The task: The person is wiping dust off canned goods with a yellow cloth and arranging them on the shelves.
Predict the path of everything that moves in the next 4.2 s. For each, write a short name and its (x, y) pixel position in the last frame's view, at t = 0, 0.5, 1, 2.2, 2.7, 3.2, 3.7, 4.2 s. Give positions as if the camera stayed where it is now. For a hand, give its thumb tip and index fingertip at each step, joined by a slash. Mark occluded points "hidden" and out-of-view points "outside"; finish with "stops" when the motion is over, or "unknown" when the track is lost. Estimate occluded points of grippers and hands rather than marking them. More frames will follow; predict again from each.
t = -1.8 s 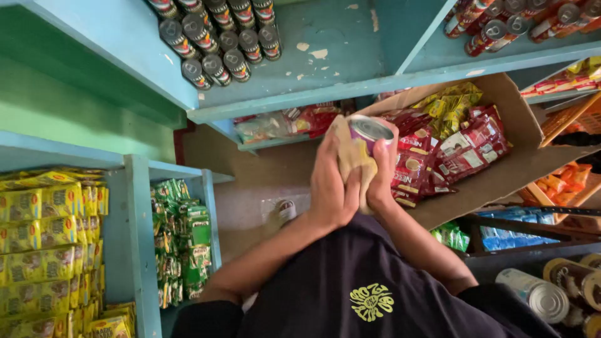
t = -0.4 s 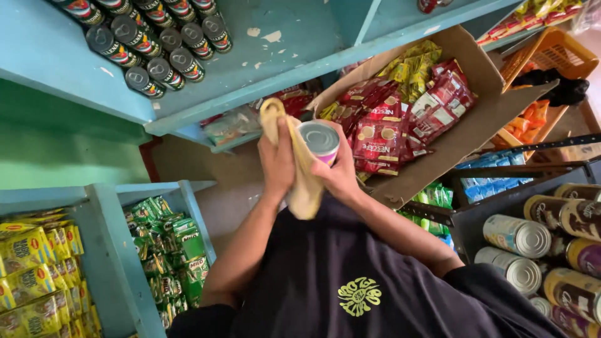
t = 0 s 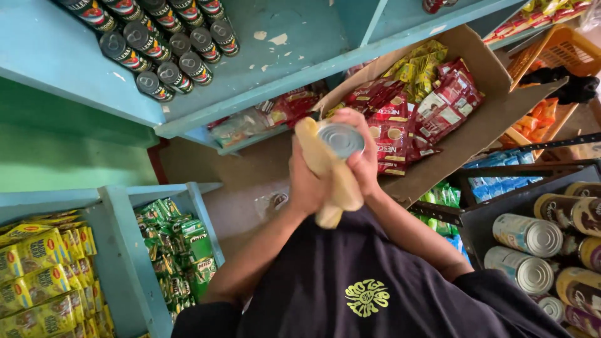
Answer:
purple and yellow ube can: (341, 145) (329, 156) (345, 136) (354, 157) (349, 160) (346, 160) (360, 155) hidden
yellow cloth: (329, 176) (293, 161) (335, 171) (291, 170) (339, 162) (333, 167) (341, 166) (343, 169)
left hand: (345, 162)/(315, 128) (306, 140)/(295, 122) (362, 182)/(321, 127) (351, 172)/(320, 125) (346, 145)/(329, 134) (339, 152)/(326, 141) (346, 152)/(333, 145) (348, 148)/(331, 154)
right hand: (355, 158)/(333, 121) (325, 200)/(329, 125) (365, 152)/(353, 108) (321, 183)/(352, 125) (325, 173)/(335, 135) (331, 181)/(342, 130) (340, 175)/(354, 130) (341, 175)/(348, 137)

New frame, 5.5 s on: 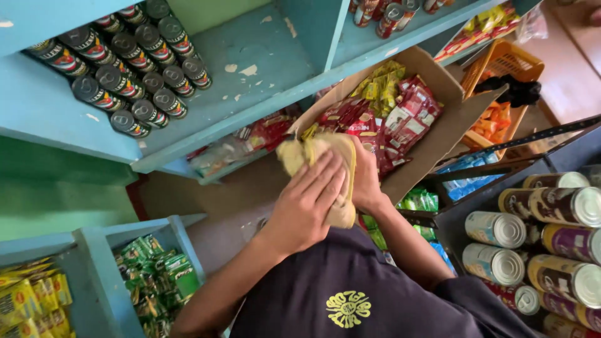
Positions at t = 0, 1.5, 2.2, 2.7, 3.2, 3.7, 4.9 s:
purple and yellow ube can: hidden (322, 211) (353, 222) (398, 261) (347, 262) (268, 252) (246, 259)
yellow cloth: (324, 169) (298, 183) (318, 255) (370, 282) (329, 268) (251, 247) (244, 248)
left hand: (341, 194)/(348, 165) (284, 219)/(316, 179) (322, 298)/(322, 221) (385, 298)/(384, 246) (325, 259)/(320, 232) (224, 226)/(245, 212) (249, 237)/(260, 213)
right hand: (317, 177)/(330, 141) (291, 239)/(336, 186) (350, 239)/(357, 189) (406, 281)/(396, 223) (338, 298)/(341, 225) (248, 289)/(273, 212) (224, 287)/(253, 228)

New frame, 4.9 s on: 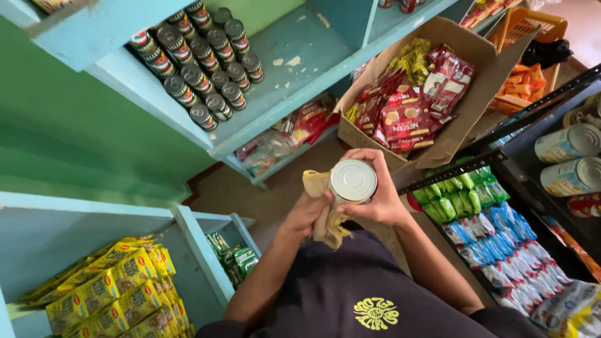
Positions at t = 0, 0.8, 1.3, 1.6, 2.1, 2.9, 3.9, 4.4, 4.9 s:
purple and yellow ube can: (352, 184) (351, 167) (343, 178) (351, 161) (336, 175) (336, 169) (312, 194) (322, 199) (334, 198)
yellow cloth: (324, 208) (321, 178) (321, 174) (337, 185) (317, 159) (322, 184) (297, 179) (307, 184) (308, 177)
left hand: (331, 194)/(331, 179) (339, 194)/(321, 158) (338, 196)/(323, 139) (361, 214)/(331, 158) (306, 160)/(325, 141) (354, 211)/(318, 154) (306, 168)/(315, 176) (310, 174)/(325, 183) (317, 167)/(323, 177)
right hand: (336, 212)/(353, 158) (338, 186)/(359, 142) (353, 189)/(338, 148) (362, 167)/(348, 140) (365, 161)/(332, 145) (331, 188)/(345, 146) (306, 223)/(313, 171) (319, 220)/(323, 178) (312, 225)/(341, 169)

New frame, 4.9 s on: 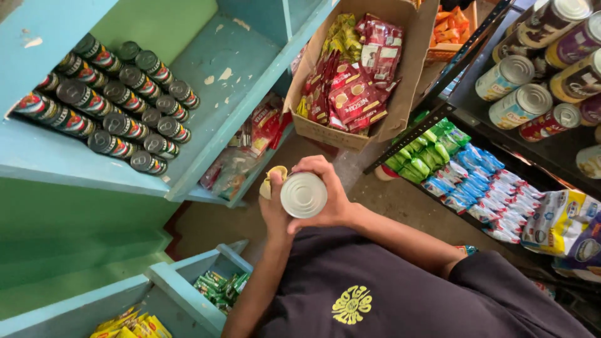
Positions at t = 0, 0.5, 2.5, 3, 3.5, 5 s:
purple and yellow ube can: (303, 195) (334, 190) (366, 114) (334, 115) (330, 114) (344, 112)
yellow cloth: (272, 182) (287, 175) (342, 104) (310, 104) (306, 103) (332, 126)
left hand: (277, 170)/(288, 177) (294, 196)/(279, 179) (378, 139)/(360, 114) (342, 138)/(328, 110) (332, 130)/(331, 106) (350, 167)/(325, 112)
right hand: (292, 229)/(299, 165) (323, 216)/(327, 159) outside unknown

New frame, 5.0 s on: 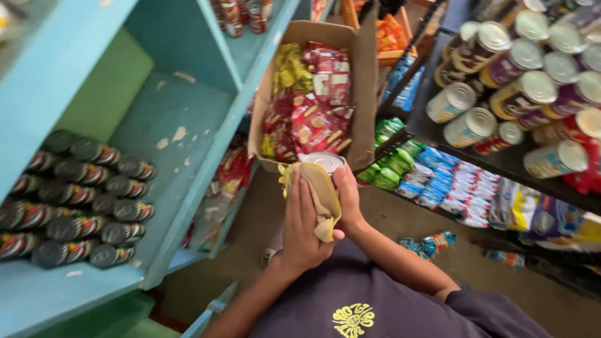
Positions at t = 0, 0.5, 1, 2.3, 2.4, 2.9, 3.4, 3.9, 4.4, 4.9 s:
purple and yellow ube can: (324, 169) (255, 161) (266, 145) (236, 187) (240, 187) (246, 178) (257, 171) (267, 165) (279, 161) (307, 164)
yellow cloth: (317, 195) (249, 191) (260, 167) (203, 194) (245, 207) (219, 195) (247, 170) (247, 174) (270, 172) (313, 177)
left hand: (347, 238)/(307, 179) (287, 218)/(237, 173) (283, 172)/(237, 150) (206, 188)/(217, 183) (211, 177)/(236, 169) (226, 176)/(231, 182) (298, 177)/(266, 147) (265, 172)/(258, 161) (274, 173)/(263, 154) (298, 165)/(302, 145)
right hand: (337, 166)/(322, 162) (269, 159)/(253, 162) (286, 123)/(272, 129) (241, 175)/(221, 171) (250, 176)/(225, 167) (245, 217)/(236, 154) (267, 170)/(252, 160) (262, 192)/(250, 153) (272, 184)/(266, 147) (292, 181)/(299, 144)

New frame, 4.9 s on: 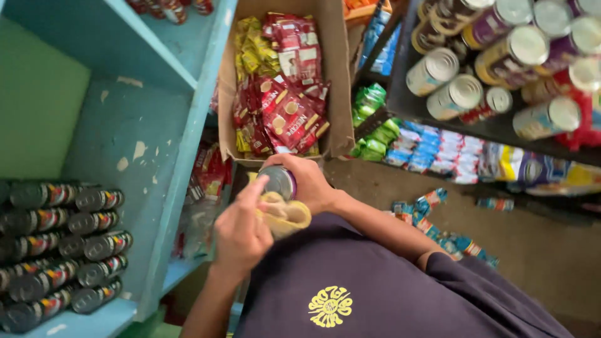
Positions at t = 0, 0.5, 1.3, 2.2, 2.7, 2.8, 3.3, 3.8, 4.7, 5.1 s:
purple and yellow ube can: (277, 184) (315, 189) hidden (257, 192) (279, 165) (287, 155) (255, 133) (207, 175) (166, 236) (193, 195)
yellow cloth: (282, 212) (313, 218) (300, 257) (246, 219) (255, 154) (264, 141) (273, 176) (218, 219) (149, 271) (242, 222)
left hand: (262, 202)/(263, 179) (305, 197)/(312, 176) (302, 248)/(295, 222) (257, 226)/(234, 199) (238, 149)/(245, 125) (244, 135)/(247, 108) (225, 154)/(240, 140) (170, 227)/(191, 219) (206, 259)/(146, 245) (215, 220)/(212, 201)
right hand: (264, 207)/(265, 163) (297, 214)/(310, 166) (284, 247)/(294, 211) (244, 219)/(253, 172) (266, 203)/(267, 137) (276, 200)/(269, 133) (248, 170)/(239, 111) (208, 181)/(189, 152) (169, 213)/(157, 210) (219, 221)/(167, 158)

